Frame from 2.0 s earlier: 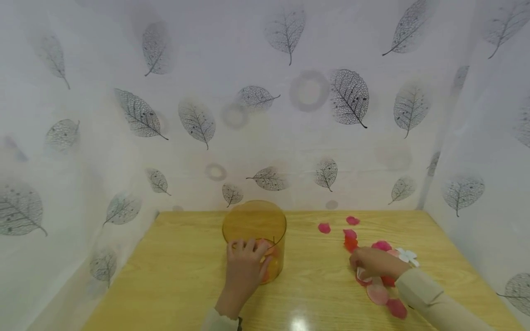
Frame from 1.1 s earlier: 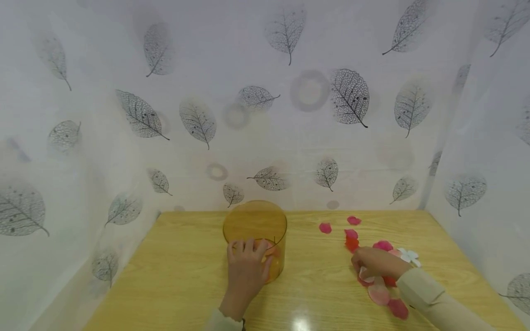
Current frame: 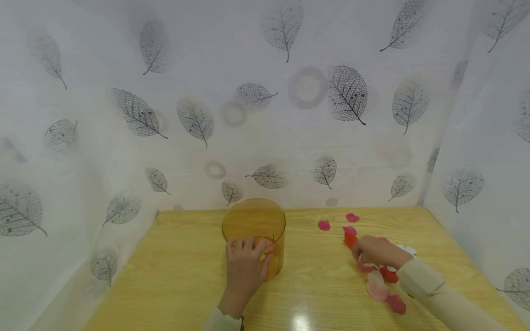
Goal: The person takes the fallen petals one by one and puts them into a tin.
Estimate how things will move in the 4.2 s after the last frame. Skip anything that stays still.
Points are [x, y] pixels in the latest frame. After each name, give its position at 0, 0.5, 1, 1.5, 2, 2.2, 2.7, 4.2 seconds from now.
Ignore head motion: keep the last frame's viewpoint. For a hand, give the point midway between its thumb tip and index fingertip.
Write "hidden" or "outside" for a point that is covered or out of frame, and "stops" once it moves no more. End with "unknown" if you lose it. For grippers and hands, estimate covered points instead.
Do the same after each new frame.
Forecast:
pale pink petal: [367, 264] [357, 245] [302, 199] [283, 216] [264, 233] hidden hidden hidden
right hand: [363, 262] [350, 243] [295, 204] [260, 226] [262, 235] [264, 229] [288, 215] [350, 243]

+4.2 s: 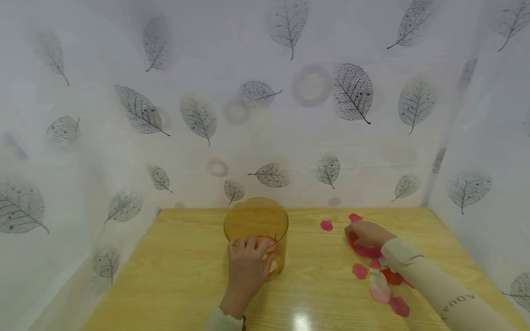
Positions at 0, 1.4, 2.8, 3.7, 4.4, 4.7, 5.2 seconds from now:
red petal: [353, 240] [286, 200] [273, 237] stops
bright pink petal: [351, 230] [351, 230] [351, 230] [352, 228] [354, 227] [356, 223] [348, 209]
right hand: [353, 243] [287, 203] [315, 215] [350, 230] [354, 231] [355, 230] [347, 213]

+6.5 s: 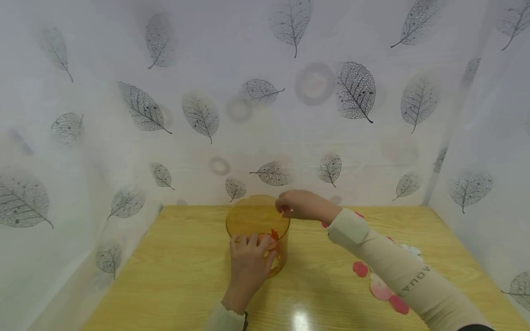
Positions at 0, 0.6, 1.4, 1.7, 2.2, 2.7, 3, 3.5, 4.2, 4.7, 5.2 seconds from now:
red petal: [358, 236] [358, 236] [356, 232] [356, 230] [357, 228] [348, 221] [346, 226] [344, 222] [285, 211] hidden hidden
light pink petal: [359, 242] [359, 242] [359, 242] [359, 242] [357, 238] [348, 227] [346, 233] [348, 240] stops
right hand: [283, 216] [327, 216] [354, 235] [354, 235] [355, 233] [347, 223] [346, 227] [344, 224] [286, 214] [284, 217] [324, 215]

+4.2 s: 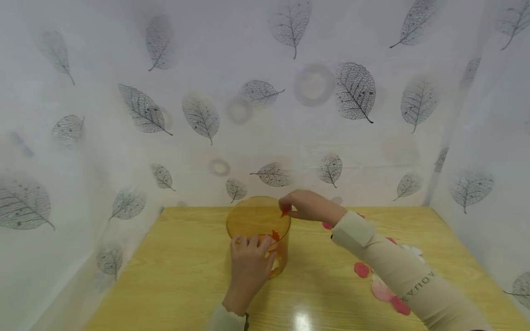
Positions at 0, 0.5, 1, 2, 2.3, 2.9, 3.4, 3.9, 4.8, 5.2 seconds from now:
light pink petal: [348, 240] [348, 240] [348, 240] [345, 235] [345, 228] [296, 206] [277, 225] hidden hidden hidden
right hand: [286, 215] [284, 217] [325, 215] [345, 240] [345, 233] [293, 212] [275, 225] [291, 213] [325, 224] [331, 228]

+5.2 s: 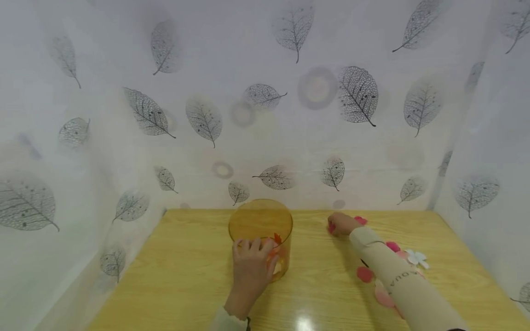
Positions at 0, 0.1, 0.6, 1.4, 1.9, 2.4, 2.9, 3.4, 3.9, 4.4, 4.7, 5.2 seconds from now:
magenta petal: [331, 227] [333, 225] [344, 236] [323, 215] [309, 200] hidden hidden hidden hidden hidden hidden hidden
deep pink petal: [360, 221] [360, 221] [360, 221] [360, 221] [360, 221] [360, 221] [360, 221] [360, 221] [356, 221] [359, 223] [360, 223] [334, 210]

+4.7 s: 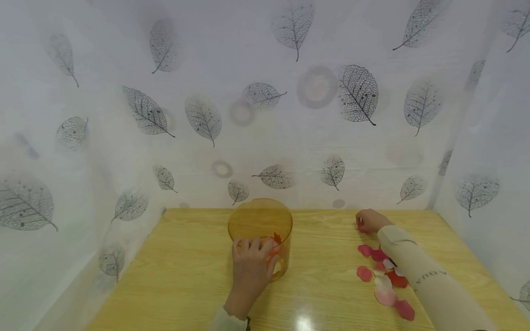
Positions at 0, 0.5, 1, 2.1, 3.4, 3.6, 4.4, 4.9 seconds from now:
deep pink petal: [360, 222] [334, 209] [283, 209] hidden hidden hidden hidden hidden
rose pink petal: hidden hidden hidden [385, 248] [386, 249] [386, 246] [378, 229] [319, 203]
right hand: [360, 229] [330, 214] [279, 216] [333, 218] [386, 249] [387, 250] [379, 229] [320, 206]

